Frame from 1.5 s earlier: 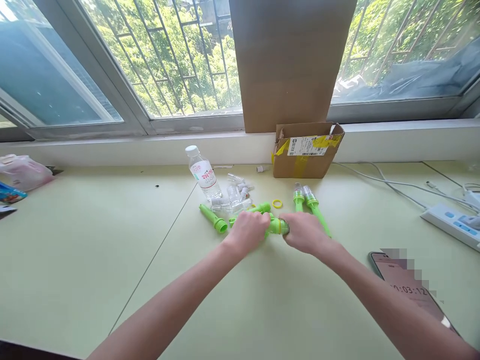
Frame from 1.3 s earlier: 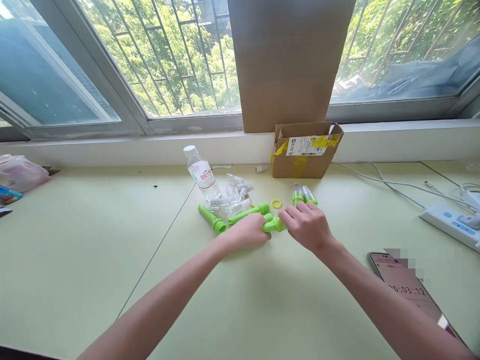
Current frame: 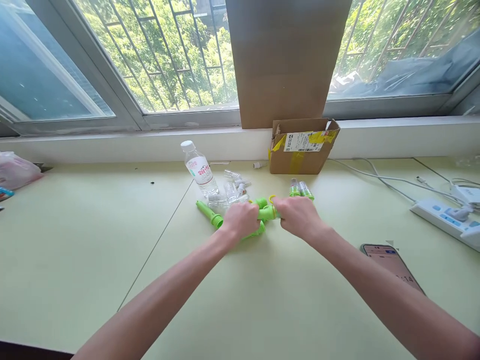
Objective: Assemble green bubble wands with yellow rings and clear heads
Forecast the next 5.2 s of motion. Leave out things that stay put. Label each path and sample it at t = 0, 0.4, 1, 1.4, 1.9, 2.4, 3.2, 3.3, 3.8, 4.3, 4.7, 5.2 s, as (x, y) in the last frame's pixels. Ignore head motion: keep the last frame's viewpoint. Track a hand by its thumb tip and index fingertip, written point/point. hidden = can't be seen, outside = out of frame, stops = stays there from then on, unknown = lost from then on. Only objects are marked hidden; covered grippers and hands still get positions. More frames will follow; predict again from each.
green bubble wand with clear head: (263, 214) (265, 215) (265, 213) (268, 202) (287, 202) (287, 233) (290, 210) (290, 208) stops
green bubble wand with clear head: (295, 192) (295, 192) (295, 192) (295, 192) (295, 192) (297, 198) (298, 201) (299, 201) (303, 205) stops
left hand: (255, 219)/(255, 222) (267, 225)/(261, 229) (256, 215)/(256, 217) (271, 208)/(267, 207) (292, 212)/(285, 200) (284, 233)/(288, 220) (264, 247)/(266, 226) (262, 245)/(267, 227) (255, 234)/(261, 221) (261, 237)/(260, 225) (259, 235)/(259, 231) (263, 235)/(261, 230)
right hand: (291, 212)/(283, 212) (284, 200)/(280, 206) (289, 212)/(280, 209) (295, 196)/(308, 171) (297, 211)/(298, 197) (288, 214)/(285, 207) (289, 215)/(287, 219) (290, 215)/(288, 219) (278, 221)/(275, 219) (277, 207)/(273, 206) (275, 207)/(275, 208) (275, 210)/(276, 214)

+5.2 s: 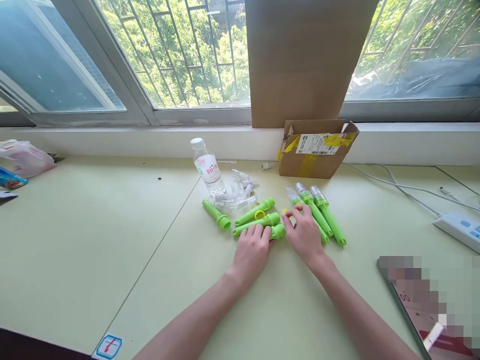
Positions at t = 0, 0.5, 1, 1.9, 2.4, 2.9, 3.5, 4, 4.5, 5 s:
green threaded wand handle: (269, 234) (276, 229) (275, 230) (223, 262) (239, 273) (258, 286) (270, 238) (282, 232) (282, 243) (287, 241)
yellow ring: (285, 212) (293, 219) (293, 219) (293, 220) (293, 219) (293, 220) (291, 233) (290, 228) (289, 224) hidden
left hand: (270, 239)/(269, 234) (280, 234)/(278, 225) (279, 235)/(274, 229) (230, 261)/(214, 265) unknown
right hand: (285, 214)/(285, 218) (297, 218)/(294, 221) (295, 223)/(292, 224) (294, 223)/(293, 225) (294, 222)/(293, 225) (294, 223)/(291, 224) (292, 228)/(281, 230) (290, 224)/(284, 222) (282, 227)/(274, 218) (289, 225)/(283, 222)

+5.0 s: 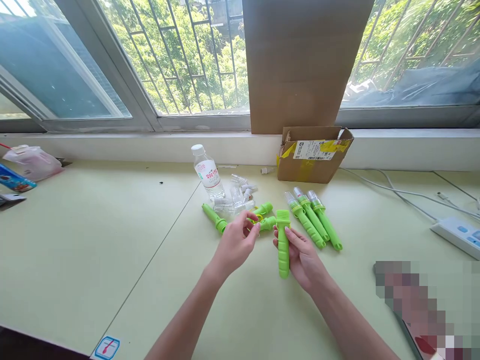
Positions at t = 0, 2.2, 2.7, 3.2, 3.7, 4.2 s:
right hand: (286, 229)/(279, 226) (286, 230)/(280, 228) (296, 225)/(289, 222) (303, 222)/(298, 220) (307, 223)/(303, 221) (306, 225)/(303, 219)

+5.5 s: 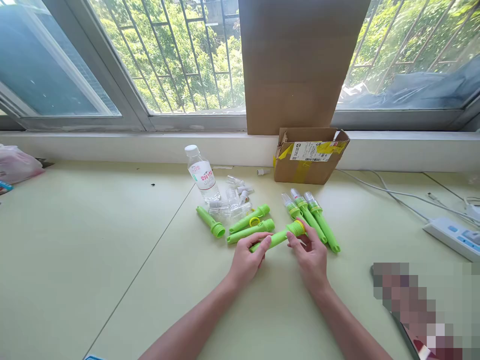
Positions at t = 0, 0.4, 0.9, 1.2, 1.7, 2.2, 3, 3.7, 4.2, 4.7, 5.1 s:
left hand: (272, 238)/(274, 239) (271, 238)/(273, 239) (272, 239)/(273, 239) (272, 239)/(273, 239) (270, 237)/(272, 240) (279, 249)/(275, 242) (275, 243)/(271, 244) (275, 246)/(264, 240) (274, 242)/(265, 247) (274, 246)/(264, 240) (273, 243)/(266, 243)
right hand: (289, 234)/(297, 218) (289, 235)/(297, 218) (288, 235)/(297, 224) (288, 235)/(299, 228) (288, 235)/(302, 233) (289, 235)/(304, 234) (288, 237)/(303, 236) (287, 237)/(300, 235) stops

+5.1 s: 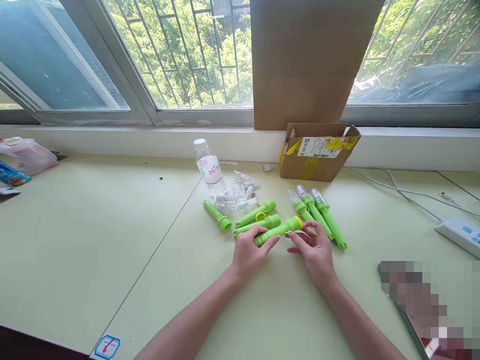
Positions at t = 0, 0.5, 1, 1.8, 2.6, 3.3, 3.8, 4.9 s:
left hand: (279, 237)/(272, 238) (280, 236)/(271, 240) (279, 239)/(272, 235) (280, 239)/(269, 229) (277, 233)/(267, 240) (277, 233)/(271, 235) (280, 238)/(269, 226) (280, 235)/(272, 236)

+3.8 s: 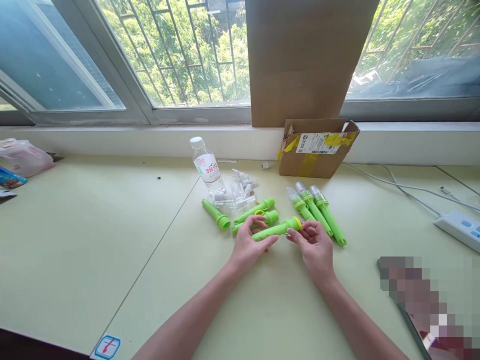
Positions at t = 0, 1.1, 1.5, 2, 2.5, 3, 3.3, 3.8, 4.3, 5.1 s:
left hand: (279, 235)/(268, 224) (279, 233)/(271, 234) (264, 223)/(264, 230) (281, 242)/(271, 233) (280, 239)/(272, 234) (277, 231)/(268, 238) (279, 236)/(268, 232) (277, 232)/(265, 235) (280, 237)/(266, 233) (274, 229)/(259, 236)

